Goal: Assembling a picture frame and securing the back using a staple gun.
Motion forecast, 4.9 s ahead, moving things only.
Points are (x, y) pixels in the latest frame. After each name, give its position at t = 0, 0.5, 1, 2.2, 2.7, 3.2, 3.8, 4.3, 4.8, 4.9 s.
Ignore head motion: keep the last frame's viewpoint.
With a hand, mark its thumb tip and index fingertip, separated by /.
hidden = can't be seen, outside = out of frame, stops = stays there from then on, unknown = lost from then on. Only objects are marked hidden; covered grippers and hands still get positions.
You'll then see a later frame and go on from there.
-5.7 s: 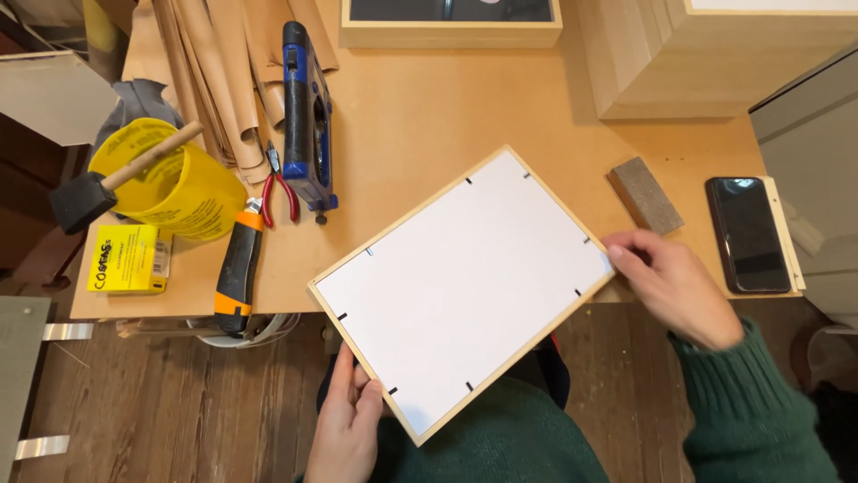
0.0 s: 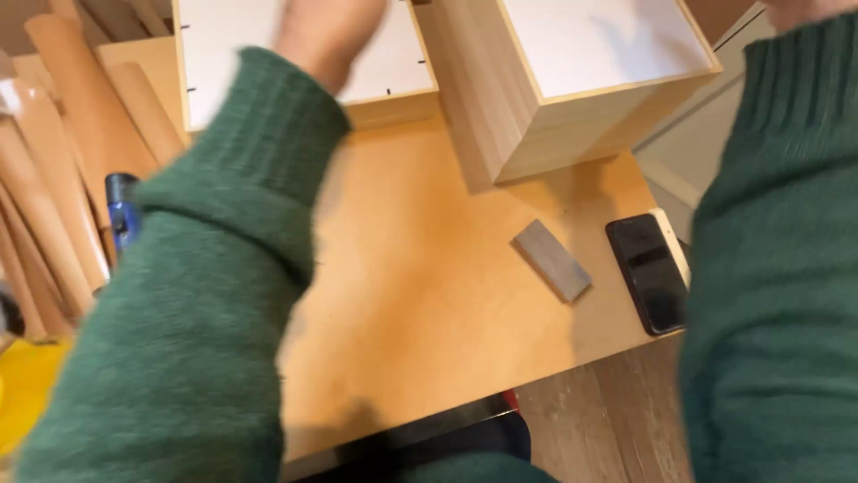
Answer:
wooden picture frame with white backing: (606, 40) outside (626, 186) (377, 278) (356, 292) stops
small wooden block: (551, 260) (551, 260) (551, 260) (551, 260) (543, 235) outside outside (225, 324) (258, 201) (259, 204)
blue and black staple gun: (125, 215) (125, 215) (125, 215) (125, 215) (125, 215) (125, 215) (240, 220) (371, 131) (368, 161) (372, 159)
left hand: outside/(408, 0) outside (480, 184)/(382, 47) (327, 281)/(274, 264) (311, 392)/(280, 366) outside/(287, 412) outside/(259, 458) (232, 311)/(216, 294) (276, 214)/(228, 186) (284, 214)/(234, 190)

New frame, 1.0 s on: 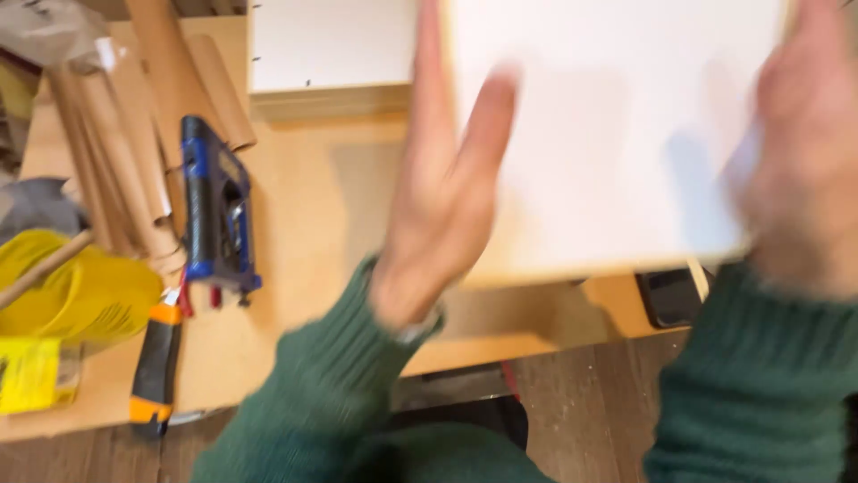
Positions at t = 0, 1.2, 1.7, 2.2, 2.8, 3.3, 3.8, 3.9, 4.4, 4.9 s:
wooden picture frame with white backing: (610, 127) (400, 242) (386, 233) stops
small wooden block: (563, 236) (563, 236) (551, 216) (299, 402) (270, 424) (269, 255) (308, 167) (308, 170) stops
blue and black staple gun: (217, 208) (217, 208) (217, 208) (217, 208) (274, 191) (396, 114) (393, 148) (397, 147) (403, 154) (398, 156)
left hand: (498, 90)/(441, 6) (357, 239)/(312, 224) (334, 319)/(312, 291) (318, 404)/(308, 341) (233, 420)/(279, 377) (277, 245)/(265, 233) (320, 183)/(285, 153) (327, 183)/(289, 158) (355, 199)/(296, 169) (356, 201)/(316, 169)
right hand: (799, 79)/outside (446, 241)/(478, 205) (553, 235)/(577, 195) (318, 432)/(254, 394) (239, 180)/(259, 193) (383, 133)/(395, 136) (384, 168)/(410, 159) (389, 166)/(414, 157) (398, 171)/(420, 159) (392, 174)/(416, 159)

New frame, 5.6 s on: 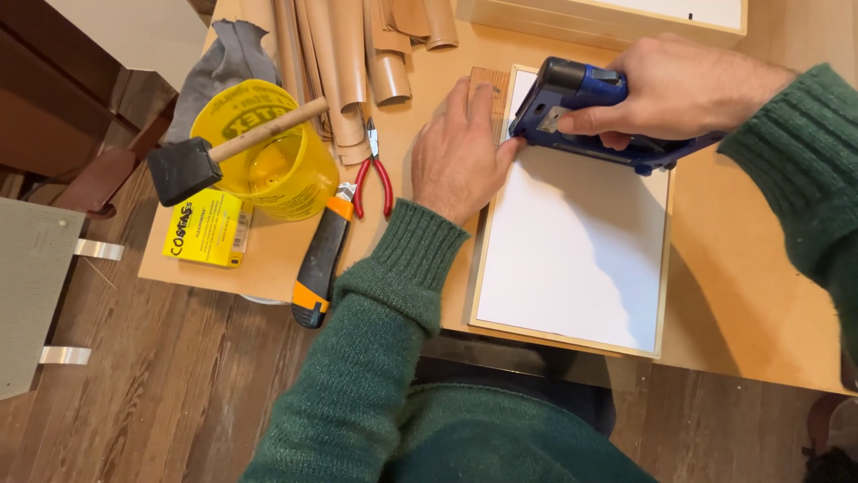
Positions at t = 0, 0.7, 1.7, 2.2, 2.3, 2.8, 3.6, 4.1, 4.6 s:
small wooden block: (488, 94) (490, 93) (470, 175) (458, 222) (459, 221) (460, 217) (456, 257) outside (508, 435)
blue and black staple gun: (597, 115) (595, 117) (609, 168) (561, 247) (561, 250) (563, 240) (599, 237) (438, 197) (435, 187)
left hand: (517, 144)/(483, 84) (500, 146)/(479, 88) (492, 188)/(486, 106) (479, 269)/(460, 195) (479, 266)/(458, 193) (480, 261)/(462, 189) (442, 288)/(456, 198) outside/(328, 371) outside/(462, 315)
right hand: (566, 129)/(628, 136) (565, 126)/(631, 136) (580, 179)/(627, 168) (539, 267)/(595, 248) (538, 269)/(595, 255) (548, 259)/(605, 252) (577, 218)/(594, 251) (423, 176)/(426, 208) (530, 175)/(514, 172)

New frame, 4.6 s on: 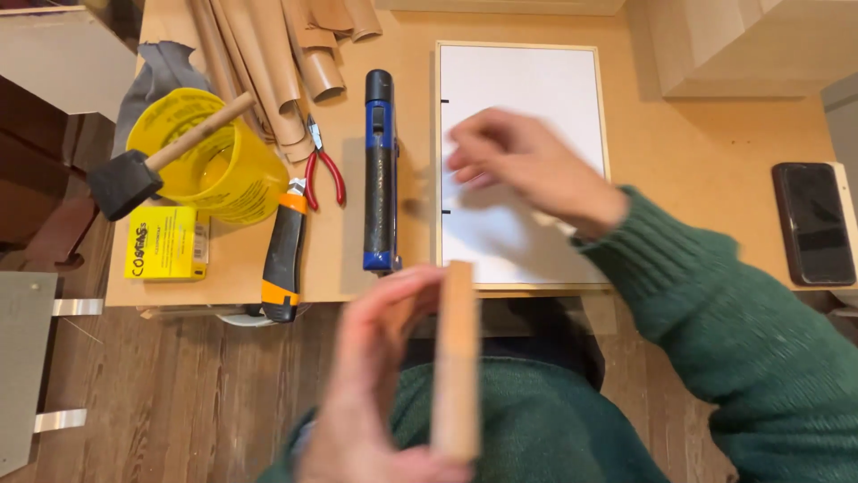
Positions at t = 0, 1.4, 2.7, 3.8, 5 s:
small wooden block: (456, 362) (403, 407) (400, 201) (530, 116) (607, 122)
blue and black staple gun: (381, 172) (373, 167) (433, 157) (238, 261) (526, 84)
left hand: (463, 461)/(415, 277) (373, 441)/(356, 377) (362, 238)/(343, 179) (264, 323)/(258, 248) (513, 101)/(508, 55)
right hand: (464, 141)/(454, 144) (351, 140)/(352, 178) (438, 186)/(402, 161) (516, 178)/(529, 32) (595, 181)/(610, 67)

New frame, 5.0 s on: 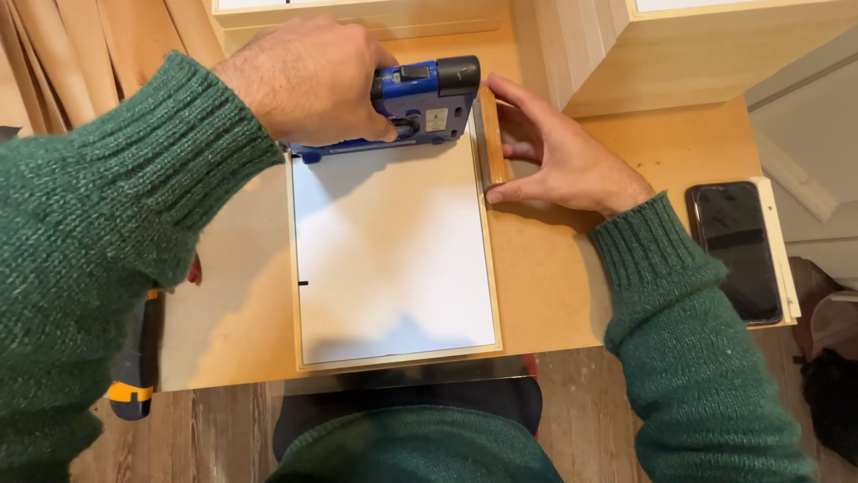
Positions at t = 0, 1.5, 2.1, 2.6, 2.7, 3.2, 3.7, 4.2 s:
left hand: (381, 133)/(372, 83) (387, 134)/(380, 94) (385, 138)/(361, 107) stops

